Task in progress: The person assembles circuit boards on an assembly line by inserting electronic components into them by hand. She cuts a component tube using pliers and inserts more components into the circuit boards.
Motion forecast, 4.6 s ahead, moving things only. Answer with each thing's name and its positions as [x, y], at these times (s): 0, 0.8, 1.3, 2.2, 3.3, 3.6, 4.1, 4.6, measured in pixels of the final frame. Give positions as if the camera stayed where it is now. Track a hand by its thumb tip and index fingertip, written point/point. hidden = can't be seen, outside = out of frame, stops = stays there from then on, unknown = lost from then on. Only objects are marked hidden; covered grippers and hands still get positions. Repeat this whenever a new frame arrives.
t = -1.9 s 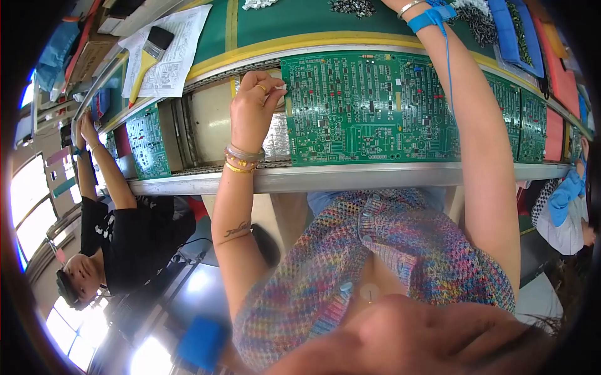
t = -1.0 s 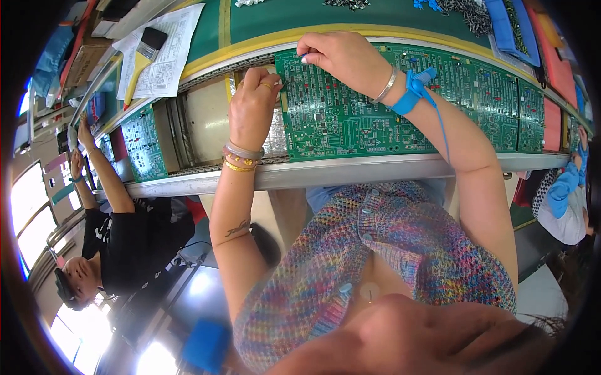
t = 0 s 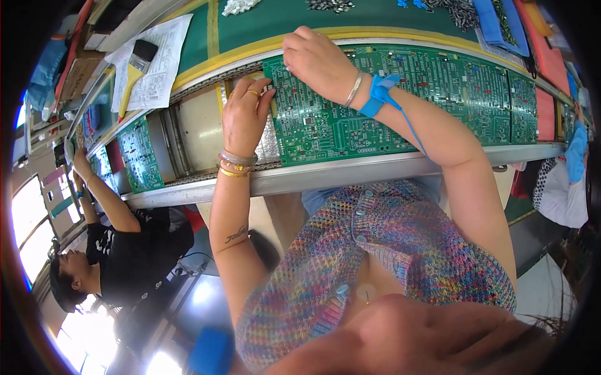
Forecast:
green circuit board: [321, 111] [321, 111] [321, 111] [310, 88] [327, 108] [338, 106] stops
green circuit board: [430, 96] [430, 96] [430, 96] [430, 97] [458, 107] [485, 110] stops
green circuit board: [488, 101] [488, 101] [488, 101] [465, 88] [473, 95] [482, 101] stops
small blue component: hidden hidden hidden hidden hidden [429, 146] [427, 146] [415, 132]
left hand: [274, 92]/[271, 83] [331, 41]/[327, 34] [392, 3]/outside [401, 134]/[418, 119] [403, 145]/[412, 122] [425, 149]/[429, 145] [425, 150]/[429, 143] [415, 136]/[410, 129]
right hand: [294, 65]/[296, 62] [414, 7]/[415, 6] [424, 9]/[426, 9] [436, 191]/[438, 187] [497, 147]/[502, 136] [503, 119]/[506, 117] [494, 119]/[497, 117] [494, 141]/[498, 139]

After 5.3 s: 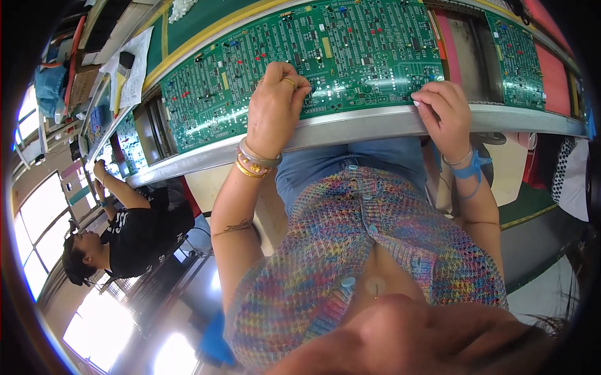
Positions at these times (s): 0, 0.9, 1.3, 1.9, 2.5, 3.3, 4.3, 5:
left hand: [308, 90]/[305, 86] outside outside [319, 110]/[322, 103] [321, 103]/[325, 97] [324, 106]/[325, 87] outside outside
right hand: [421, 103]/[420, 96] outside outside outside [425, 45]/[419, 32] [450, 98]/[449, 91] outside outside

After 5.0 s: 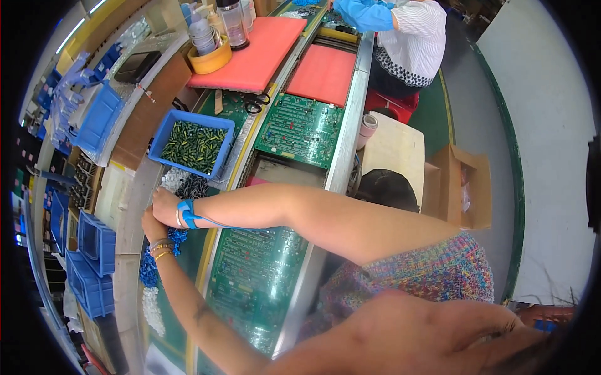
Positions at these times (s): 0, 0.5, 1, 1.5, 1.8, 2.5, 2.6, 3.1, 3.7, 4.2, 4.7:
green circuit board: [239, 323] [239, 323] [239, 323] [239, 323] [239, 323] [239, 323] [239, 323] [239, 323] [239, 323] [244, 314] [245, 290]
green circuit board: [258, 258] [258, 258] [258, 258] [258, 258] [258, 258] [258, 258] [258, 258] [258, 258] [258, 258] [261, 242] [267, 217]
small white connector: hidden hidden [293, 217] [289, 223] [294, 225] [290, 239] [290, 242] [290, 242] [290, 242] [290, 242] hidden
left hand: [162, 210]/[159, 210] [156, 213]/[154, 210] [160, 208]/[159, 205] [158, 209]/[157, 207] [192, 248]/[188, 244] [271, 314]/[265, 309] [273, 315]/[268, 310] [275, 307]/[270, 303] outside outside outside
right hand: [160, 214]/[160, 212] [237, 229]/[234, 228] [299, 211]/[291, 211] [297, 216]/[292, 213] [300, 220]/[303, 218] [303, 228]/[298, 220] [318, 252]/[310, 247] [327, 289]/[321, 287] [313, 324]/[289, 325] [303, 309]/[272, 297] [297, 284]/[275, 268]

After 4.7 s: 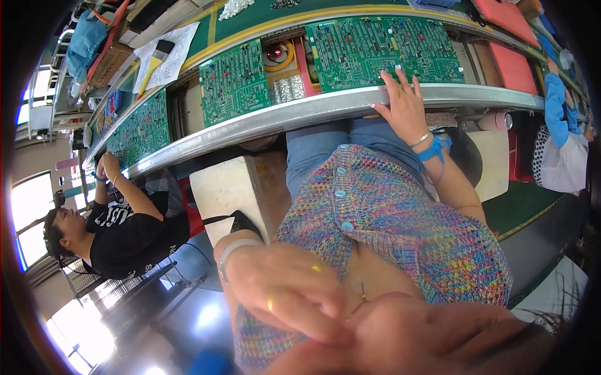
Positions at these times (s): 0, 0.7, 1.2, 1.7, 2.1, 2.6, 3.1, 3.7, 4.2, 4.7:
green circuit board: [234, 82] [234, 82] [234, 89] [308, 56] [332, 39] stops
green circuit board: [349, 54] [348, 55] [428, 55] [431, 42] stops
green circuit board: [427, 52] [423, 52] [478, 59] [485, 62] stops
small blue component: hidden hidden hidden hidden hidden hidden hidden [340, 11] [366, 80] [372, 76]
left hand: [319, 323]/[328, 343] [217, 311]/[232, 305] [206, 119]/[202, 123] [273, 100]/[268, 100] [289, 13]/[287, 12] outside outside [298, 5]/[297, 1] [327, 129]/[326, 95] [323, 127]/[306, 96]
right hand: [375, 105]/[386, 74] [383, 109]/[387, 81] [451, 99]/[458, 81] [406, 50]/[402, 36] [335, 0]/outside outside outside [342, 12]/[340, 10] [371, 84]/[371, 80] [378, 78]/[379, 76]

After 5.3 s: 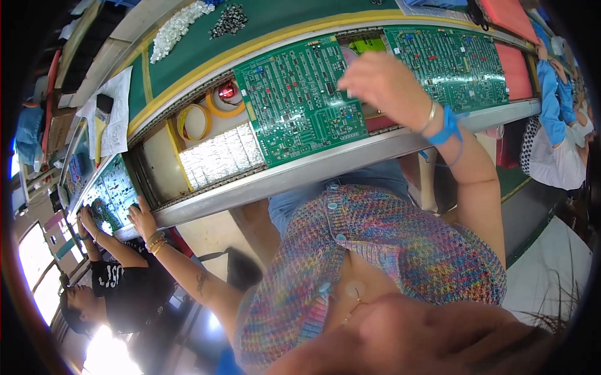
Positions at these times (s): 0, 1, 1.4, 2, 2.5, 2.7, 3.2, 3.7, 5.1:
green circuit board: hidden [210, 137] [215, 133] [222, 128] [228, 124] [236, 112] stops
right hand: [353, 89]/[351, 83] [300, 5]/[304, 5] [271, 61]/[273, 56] [285, 134]/[282, 130] [324, 61]/[318, 52] outside outside [396, 114]/[395, 111] [390, 141]/[382, 129]

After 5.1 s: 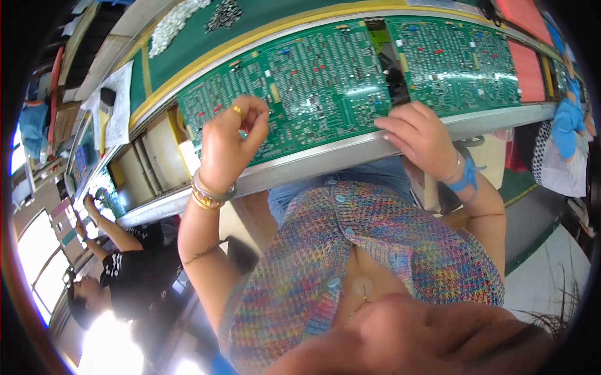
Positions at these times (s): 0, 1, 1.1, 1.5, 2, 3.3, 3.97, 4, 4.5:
small white connector: hidden hidden hidden hidden hidden [390, 70] [388, 107] stops
small white connector: hidden hidden hidden hidden hidden hidden [268, 121] [269, 125] [277, 134]
left hand: [270, 118]/[267, 112] [278, 148]/[279, 143] [277, 149]/[279, 143] [278, 147]/[283, 139] [277, 147]/[278, 133] outside [271, 126]/[271, 118] [269, 131]/[271, 121] [275, 140]/[276, 134]
right hand: [392, 137]/[383, 125] [360, 157]/[351, 150] [359, 158]/[351, 151] [360, 156]/[353, 150] outside [393, 72]/[389, 64] [395, 111]/[391, 104] [396, 111]/[392, 104] [354, 163]/[348, 156]

